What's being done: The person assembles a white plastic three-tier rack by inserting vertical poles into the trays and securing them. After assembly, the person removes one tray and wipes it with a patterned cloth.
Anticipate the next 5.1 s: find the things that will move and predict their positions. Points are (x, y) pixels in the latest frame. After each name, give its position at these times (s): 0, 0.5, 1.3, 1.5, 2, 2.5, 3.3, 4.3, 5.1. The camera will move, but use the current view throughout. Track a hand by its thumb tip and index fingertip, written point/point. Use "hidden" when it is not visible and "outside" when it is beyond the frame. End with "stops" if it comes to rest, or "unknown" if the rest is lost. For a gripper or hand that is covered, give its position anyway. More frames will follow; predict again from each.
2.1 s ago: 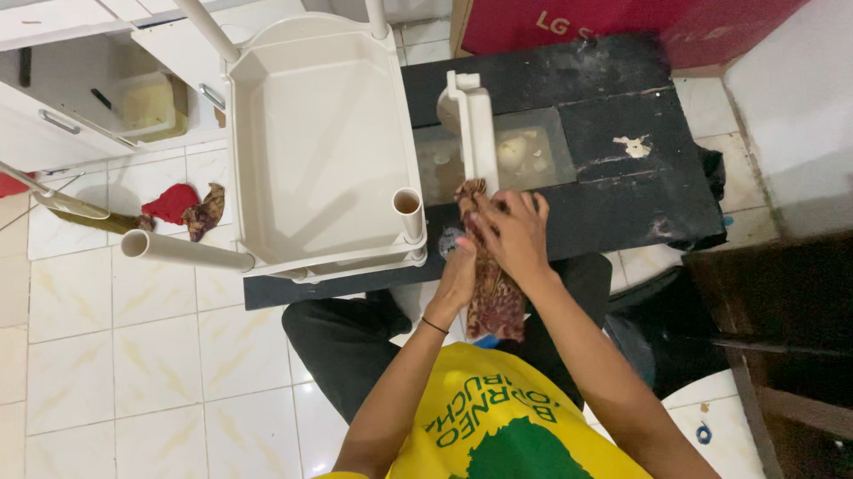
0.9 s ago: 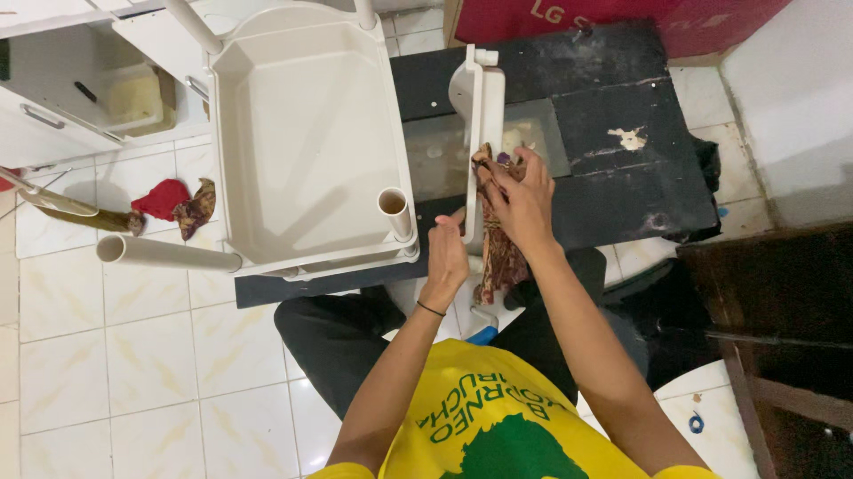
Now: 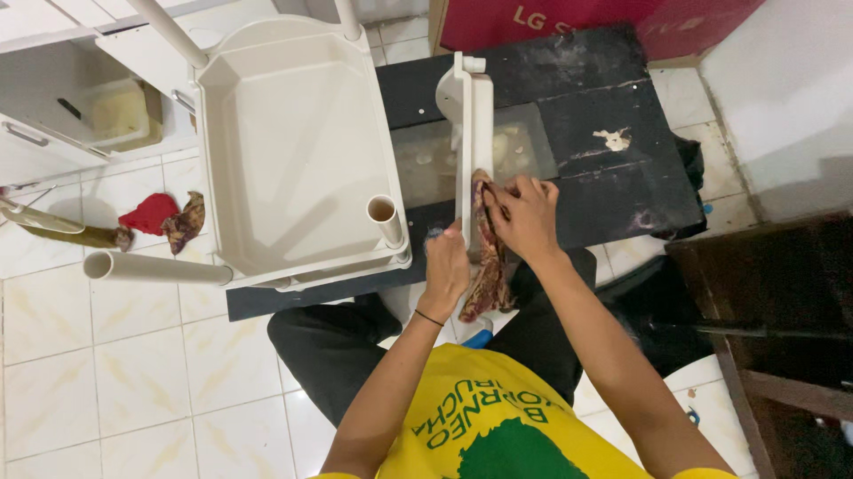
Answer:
white plastic tray: (472, 160) (474, 167) (462, 162) (459, 163) (479, 161) (462, 160) (479, 182) (477, 176) (503, 186)
brown and purple patterned cloth: (488, 255) (493, 193) (478, 140) (475, 133) (484, 229) (478, 197) (496, 195) (478, 215) (493, 234)
left hand: (454, 227)/(474, 221) (456, 226)/(472, 220) (457, 225)/(468, 227) (453, 222)/(467, 227) (476, 226)/(485, 242) (464, 221)/(471, 224) (492, 227)/(481, 231) (470, 232)/(469, 218) (521, 275)/(475, 216)
right hand: (493, 202)/(490, 190) (496, 189)/(487, 172) (475, 171)/(452, 143) (470, 167)/(454, 138) (504, 248)/(484, 226) (487, 189)/(470, 169) (501, 196)/(492, 179) (475, 244)/(470, 220) (492, 229)/(489, 217)

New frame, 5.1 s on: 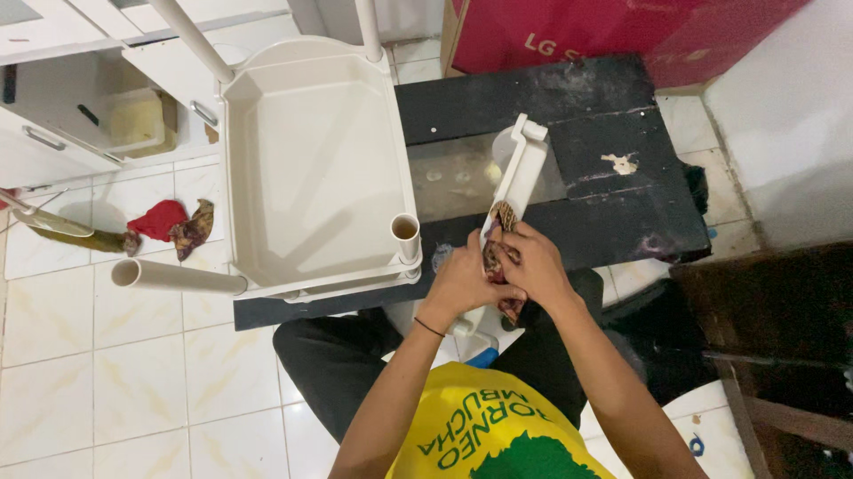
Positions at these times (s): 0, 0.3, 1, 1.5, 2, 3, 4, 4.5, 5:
white plastic tray: (510, 206) (509, 209) (503, 217) (496, 213) (492, 207) (485, 207) (513, 174) (501, 147) (507, 189)
brown and purple patterned cloth: (500, 253) (520, 246) (502, 267) (514, 204) (505, 232) (496, 227) (538, 202) (519, 238) (532, 243)
left hand: (527, 295)/(482, 235) (539, 301)/(493, 235) (504, 298)/(481, 243) (515, 300)/(479, 241) (517, 296)/(479, 239) (512, 294)/(470, 241) (501, 284)/(473, 259) (461, 212)/(482, 188) (505, 235)/(517, 220)
right hand: (499, 248)/(495, 236) (522, 220)/(524, 213) (496, 280)/(497, 266) (510, 190)/(514, 184) (502, 211)/(502, 204) (492, 218)/(490, 206) (525, 203)/(539, 184) (514, 238)/(515, 220) (530, 249)/(535, 231)

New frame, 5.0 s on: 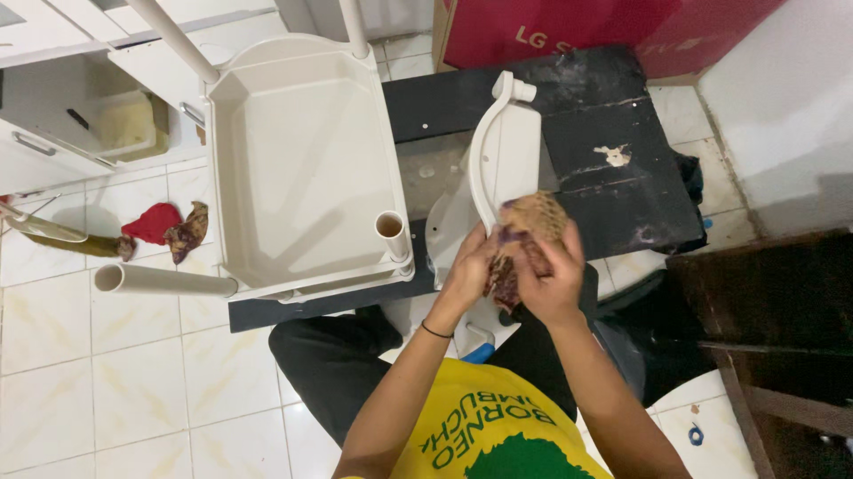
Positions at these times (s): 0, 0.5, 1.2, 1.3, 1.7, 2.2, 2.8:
white plastic tray: (496, 186) (489, 185) (482, 182) (490, 184) (472, 206) (497, 188) (481, 208)
brown and purple patterned cloth: (521, 239) (489, 243) (491, 233) (497, 246) (488, 209) (483, 234) (498, 202)
left hand: (495, 232)/(507, 217) (478, 242)/(493, 229) (488, 215)/(471, 203) (489, 221)/(475, 204) (506, 239)/(456, 199) (512, 243)/(461, 192) (509, 242)/(455, 190)
right hand: (520, 246)/(524, 228) (492, 255)/(486, 228) (493, 243)/(485, 221) (493, 249)/(487, 229) (483, 195)/(488, 169) (474, 236)/(477, 208) (493, 187)/(499, 170)

